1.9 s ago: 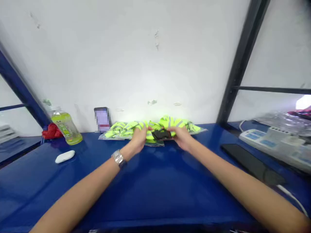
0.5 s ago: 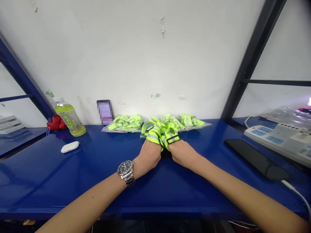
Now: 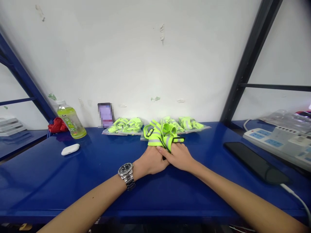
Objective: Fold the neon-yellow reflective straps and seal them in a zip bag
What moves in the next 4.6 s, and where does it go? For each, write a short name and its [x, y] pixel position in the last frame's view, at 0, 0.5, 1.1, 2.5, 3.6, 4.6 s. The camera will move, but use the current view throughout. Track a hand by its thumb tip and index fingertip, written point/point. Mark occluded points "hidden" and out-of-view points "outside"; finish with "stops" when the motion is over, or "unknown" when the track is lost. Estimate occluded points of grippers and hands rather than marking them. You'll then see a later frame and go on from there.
left hand: [170, 155]/[170, 155] [166, 161]/[165, 158] [162, 157]/[165, 160] [157, 162]/[162, 163] [160, 151]/[162, 151] [158, 148]/[155, 152]
right hand: [159, 148]/[166, 151] [169, 152]/[168, 151] [174, 158]/[171, 161] [169, 163]/[169, 161] [173, 154]/[175, 156] [167, 171]/[169, 151]

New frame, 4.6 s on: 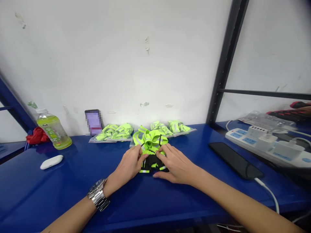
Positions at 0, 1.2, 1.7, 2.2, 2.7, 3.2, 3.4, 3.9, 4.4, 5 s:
neon-yellow reflective straps: [151, 147] [150, 155] [154, 157] [156, 156] [157, 155] [155, 159] [154, 159] [152, 156] [154, 159] [152, 159]
left hand: [147, 154]/[143, 159] [150, 154]/[146, 160] [151, 157]/[149, 163] [146, 162]/[149, 164] [152, 169]/[155, 150] [153, 156]/[148, 160] [151, 156]/[145, 163] [154, 170]/[156, 160] [147, 152]/[149, 146] [154, 173]/[154, 150]
right hand: [155, 177]/[156, 157] [153, 152]/[156, 159] [154, 180]/[159, 163] [158, 175]/[160, 168] [161, 158]/[162, 158] [157, 176]/[157, 151] [158, 177]/[157, 155] [159, 163]/[163, 161] [153, 148]/[155, 149] [153, 167]/[153, 152]

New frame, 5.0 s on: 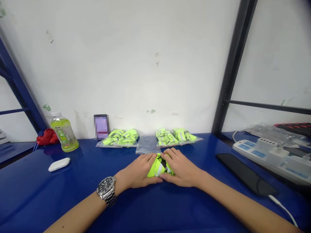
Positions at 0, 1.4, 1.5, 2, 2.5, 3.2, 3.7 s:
neon-yellow reflective straps: [160, 166] [166, 164] [164, 158] [161, 161] [166, 164] [167, 157] [167, 157]
left hand: [162, 181]/[161, 157] [149, 161]/[163, 147] [146, 160]/[160, 144] [147, 162]/[163, 147] [161, 167]/[164, 148] [158, 136]/[162, 128] [155, 145]/[160, 133]
right hand: [160, 175]/[160, 159] [162, 152]/[162, 157] [163, 151]/[159, 155] [164, 178]/[160, 156] [170, 168]/[164, 158] [168, 157]/[161, 148] [162, 159]/[161, 148]

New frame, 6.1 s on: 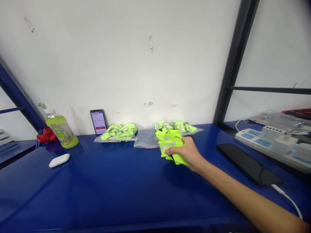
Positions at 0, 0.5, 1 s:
neon-yellow reflective straps: [172, 146] [171, 146] [166, 154]
right hand: [165, 153]/[166, 144] [167, 153]/[166, 145] [162, 162]/[159, 154]

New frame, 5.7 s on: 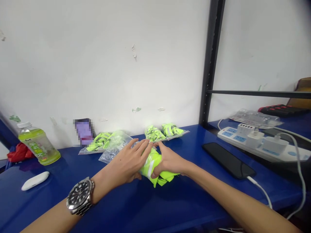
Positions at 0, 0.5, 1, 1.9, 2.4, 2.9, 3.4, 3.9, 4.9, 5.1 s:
neon-yellow reflective straps: [156, 167] [163, 176] [162, 173] [153, 164] [150, 166] [137, 163] [140, 161] [142, 157] [143, 149] [144, 152]
clear zip bag: [119, 150] [130, 158] [130, 157] [135, 153] [131, 158] [140, 163] [142, 162] [145, 157] [146, 150] [144, 152]
left hand: [141, 173]/[155, 147] [152, 179]/[163, 160] [157, 176]/[166, 155] [148, 176]/[160, 150] [146, 175]/[151, 156] [153, 172]/[158, 155] [147, 171]/[153, 152] [147, 168]/[148, 143] [152, 165]/[155, 148] [141, 158]/[143, 152]
right hand: [151, 178]/[151, 148] [157, 180]/[149, 145] [154, 170]/[151, 143] [148, 165]/[151, 137] [150, 165]/[153, 139] [152, 161]/[154, 134] [152, 164]/[150, 132] [150, 162]/[147, 134] [148, 149]/[155, 149] [154, 142]/[154, 137]

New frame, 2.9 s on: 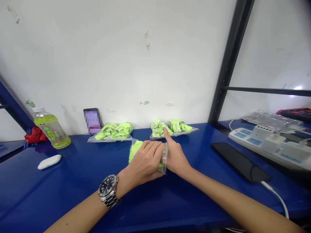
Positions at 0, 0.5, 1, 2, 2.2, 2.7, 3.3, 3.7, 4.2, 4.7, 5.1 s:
neon-yellow reflective straps: [145, 155] [148, 154] [151, 150] [152, 142] [153, 145] [148, 148] [150, 144] [151, 147] stops
clear zip bag: [148, 156] [150, 155] [153, 150] [155, 144] [154, 145] [147, 146] [150, 142] stops
left hand: [161, 165]/[167, 150] [155, 164]/[163, 145] [154, 161]/[157, 137] [162, 158]/[166, 142] [151, 151]/[153, 145] [138, 138]/[140, 137] [138, 132]/[137, 131] [141, 131]/[138, 129] [138, 126]/[136, 124] [137, 128]/[135, 131] [136, 129]/[134, 130]
right hand: [159, 155]/[163, 128] [159, 157]/[159, 126] [159, 156]/[156, 127] [157, 142]/[164, 143] [164, 136]/[164, 131] [164, 137]/[159, 138] [169, 131]/[168, 133] [168, 130]/[170, 132] [169, 126]/[166, 121] [169, 127]/[171, 129] [169, 127]/[171, 131]

